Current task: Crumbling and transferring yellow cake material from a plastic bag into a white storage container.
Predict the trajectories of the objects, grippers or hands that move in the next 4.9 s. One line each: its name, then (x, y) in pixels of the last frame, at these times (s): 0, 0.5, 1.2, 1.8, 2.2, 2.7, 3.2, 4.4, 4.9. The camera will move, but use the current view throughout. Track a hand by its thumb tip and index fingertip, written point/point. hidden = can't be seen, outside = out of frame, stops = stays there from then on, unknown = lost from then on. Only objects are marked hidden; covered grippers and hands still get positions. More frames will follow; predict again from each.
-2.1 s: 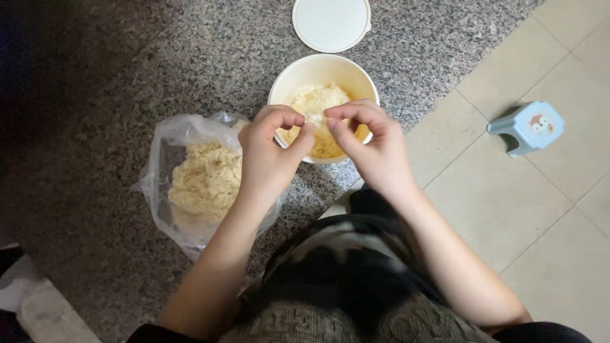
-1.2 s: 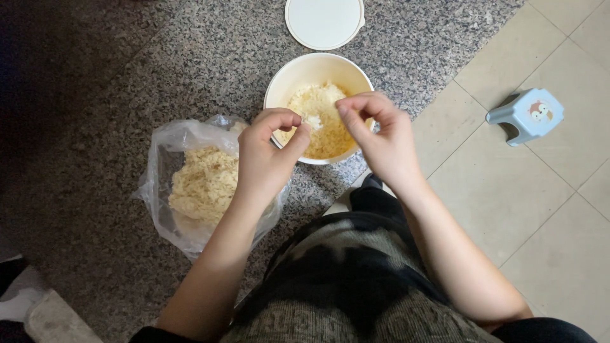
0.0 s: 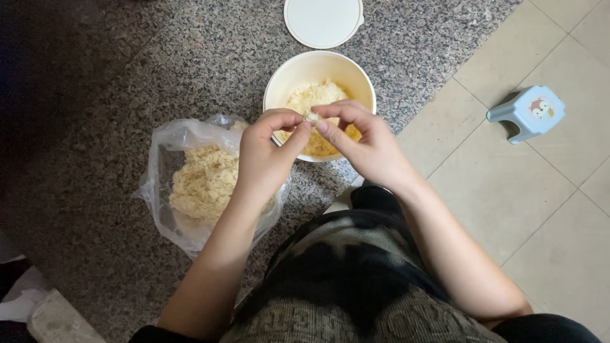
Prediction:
small pale yellow food piece: (313, 117) (318, 119) (309, 119) (325, 113) (323, 111) (278, 136) (284, 135) (295, 128) (298, 126)
left hand: (311, 126)/(306, 124) (308, 126)/(304, 123) (306, 128)/(302, 126) (303, 128)/(300, 126) (246, 151)/(239, 148) (238, 159)/(238, 153) (283, 143)/(281, 130) (291, 131)/(293, 129) (292, 131)/(295, 127)
right hand: (317, 128)/(313, 116) (334, 118)/(334, 118) (335, 109)/(337, 102) (335, 117)/(333, 112) (330, 119)/(329, 114) (281, 143)/(278, 140) (292, 139)/(289, 141) (309, 121)/(307, 118) (308, 127)/(305, 125)

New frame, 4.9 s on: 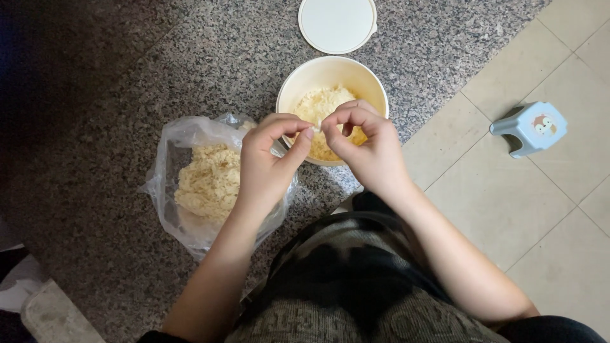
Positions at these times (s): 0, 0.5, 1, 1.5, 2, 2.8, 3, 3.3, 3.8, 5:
right hand: (325, 129)/(323, 128) (324, 128)/(319, 128) (317, 131)/(317, 131) (344, 113)/(340, 114) (320, 132)/(318, 131) (342, 118)/(337, 120) (347, 111)/(342, 113) (320, 132)/(317, 131) (318, 131)/(314, 130) (335, 124)/(333, 118)

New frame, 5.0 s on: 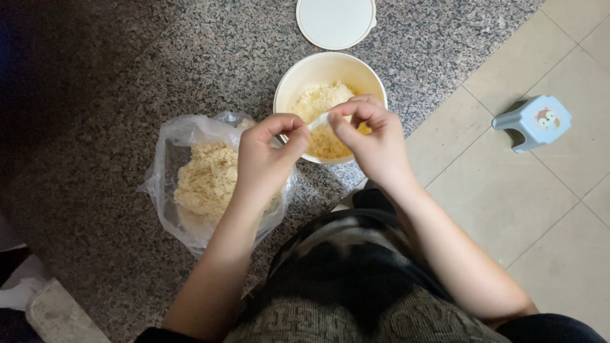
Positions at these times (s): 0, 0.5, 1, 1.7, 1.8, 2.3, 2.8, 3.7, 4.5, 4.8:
small pale yellow food piece: (318, 121) (352, 102) hidden hidden hidden hidden hidden hidden hidden hidden
small pale yellow food piece: hidden hidden hidden hidden hidden hidden (233, 152) (302, 123) (305, 122) (308, 123)
left hand: (307, 136)/(308, 133) (299, 121)/(299, 111) (304, 125)/(303, 113) (220, 176)/(221, 174) (219, 174)/(221, 173) (232, 177)/(230, 174) (226, 152)/(224, 148) (298, 122)/(300, 117) (300, 125)/(304, 119) (303, 126)/(306, 120)
right hand: (331, 121)/(329, 115) (359, 102)/(354, 95) (360, 99)/(353, 97) (312, 129)/(303, 125) (312, 130)/(302, 127) (314, 131)/(305, 130) (313, 135)/(304, 131) (336, 119)/(338, 112) (342, 117)/(339, 113) (322, 130)/(322, 115)

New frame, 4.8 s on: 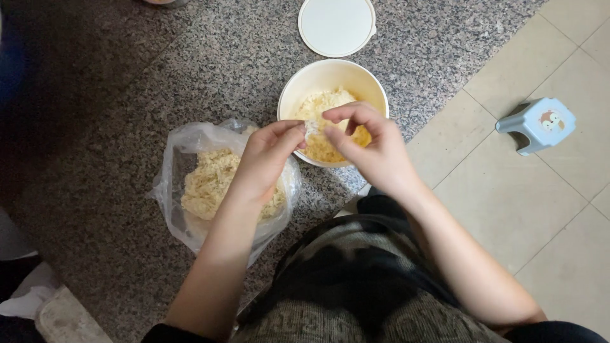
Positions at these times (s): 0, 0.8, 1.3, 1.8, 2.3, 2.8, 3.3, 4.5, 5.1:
small pale yellow food piece: (311, 128) (319, 130) (323, 126) (331, 121) (331, 125) hidden hidden hidden hidden
left hand: (306, 131)/(309, 125) (315, 135)/(312, 132) (317, 136)/(313, 132) (308, 132)/(308, 128) (326, 131)/(325, 127) (317, 129)/(314, 120) (241, 157)/(235, 148) (245, 184)/(238, 179) (285, 141)/(285, 130)
right hand: (325, 134)/(325, 120) (327, 136)/(326, 131) (334, 126)/(330, 125) (343, 123)/(338, 121) (340, 129)/(338, 125) (359, 111)/(361, 108) (334, 126)/(332, 125) (302, 141)/(296, 135) (299, 145)/(294, 138)

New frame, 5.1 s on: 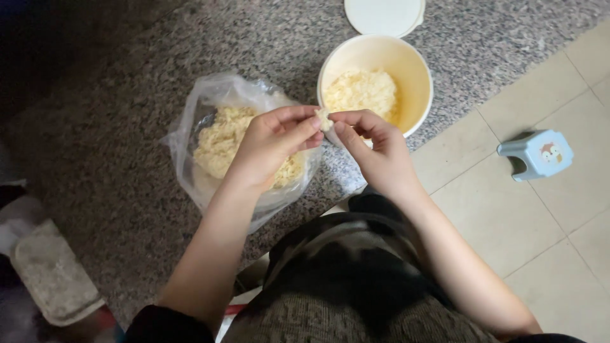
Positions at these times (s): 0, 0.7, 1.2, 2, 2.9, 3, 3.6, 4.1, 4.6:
small pale yellow food piece: (324, 119) (349, 109) (353, 113) (374, 113) (362, 123) (360, 117) (365, 116) (365, 117) (342, 111)
left hand: (317, 122)/(317, 112) (341, 116)/(343, 99) (351, 121)/(348, 96) (337, 115)/(346, 104) (358, 132)/(359, 126) (355, 127)/(355, 122) (359, 128)/(360, 124) (352, 125)/(352, 119) (346, 120)/(352, 105)
right hand: (332, 129)/(327, 121) (382, 115)/(385, 108) (375, 120)/(374, 119) (388, 115)/(383, 117) (375, 117)/(376, 113) (378, 122)/(376, 119) (366, 124)/(367, 127) (383, 121)/(383, 123) (398, 105)/(396, 111)

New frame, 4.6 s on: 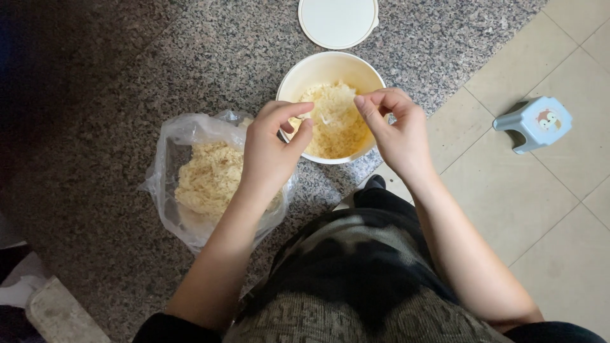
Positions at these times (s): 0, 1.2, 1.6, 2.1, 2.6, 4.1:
small pale yellow food piece: (305, 116) (330, 115) (325, 121) (320, 119) (319, 117) (320, 124)
left hand: (311, 125)/(313, 109) (307, 125)/(313, 116) (318, 125)/(318, 119) (313, 122)/(313, 119) (304, 120)/(305, 116) (321, 133)/(318, 130)
right hand: (360, 101)/(359, 107) (337, 122)/(335, 121) (336, 127)/(334, 123) (336, 121)/(339, 112) (338, 123)/(336, 121) (329, 130)/(328, 128)

